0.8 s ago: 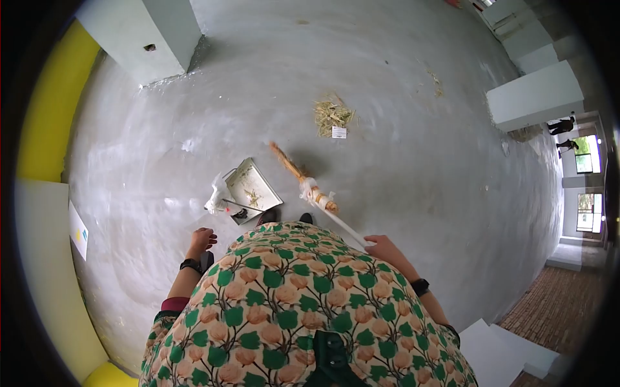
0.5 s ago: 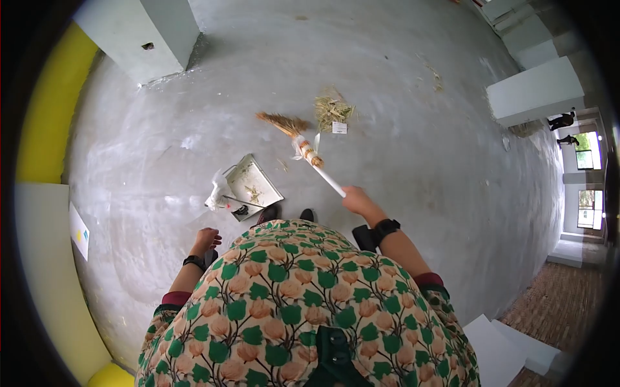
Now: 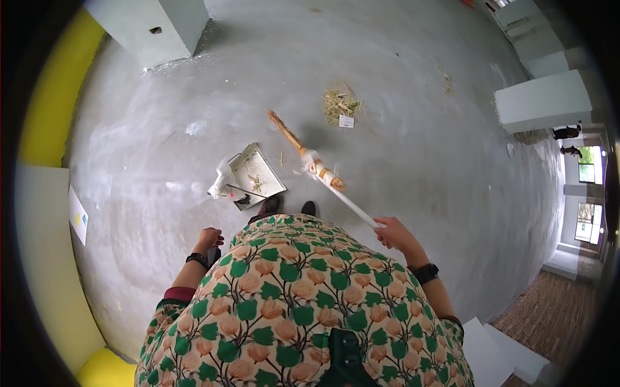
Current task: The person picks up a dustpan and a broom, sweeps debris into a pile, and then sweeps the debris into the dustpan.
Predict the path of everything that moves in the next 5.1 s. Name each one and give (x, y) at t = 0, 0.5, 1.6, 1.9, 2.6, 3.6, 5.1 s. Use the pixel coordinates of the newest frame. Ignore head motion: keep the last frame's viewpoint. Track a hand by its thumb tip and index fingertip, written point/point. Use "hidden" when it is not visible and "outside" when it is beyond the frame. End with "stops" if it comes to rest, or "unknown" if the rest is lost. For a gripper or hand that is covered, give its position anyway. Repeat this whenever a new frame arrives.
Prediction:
straw broom with white handle: (320, 171) (296, 196) (335, 166) (336, 165) (329, 162) (315, 146) (305, 164)
left hand: (220, 231)/(220, 232) (222, 215)/(223, 216) (227, 206)/(229, 208) (274, 170)/(271, 166) (309, 200)/(313, 190) (272, 179)/(273, 182) (254, 208)/(253, 206)
right hand: (376, 229)/(371, 222) (362, 242)/(358, 237) (348, 226)/(345, 211) (324, 198)/(321, 198) (320, 198)/(321, 186) (360, 268)/(359, 266) (365, 251)/(363, 248)

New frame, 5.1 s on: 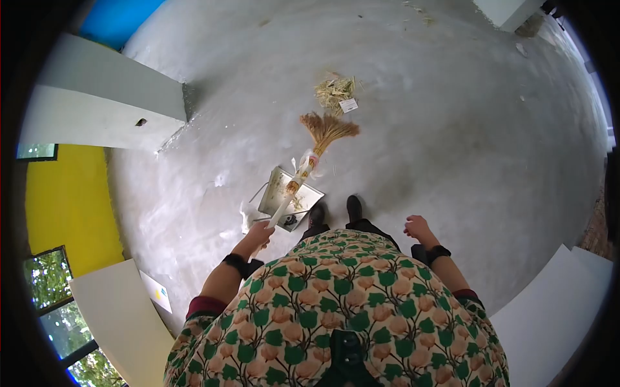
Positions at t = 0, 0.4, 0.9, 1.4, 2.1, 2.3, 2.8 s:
straw broom with white handle: (303, 170) (278, 212) (280, 227) (277, 222) (242, 159) (240, 172) (243, 180)
left hand: (273, 230)/(275, 228) (242, 267)/(243, 263) (242, 280)/(244, 275) (245, 266)/(243, 268) (219, 209)/(221, 209) (218, 208)/(215, 212) (210, 214)/(208, 213)
right hand: (406, 226)/(404, 223) (411, 245)/(412, 242) (401, 221)/(398, 215) (409, 237)/(407, 236) (374, 258)/(375, 251) (360, 272)/(362, 266) (356, 287)/(358, 281)

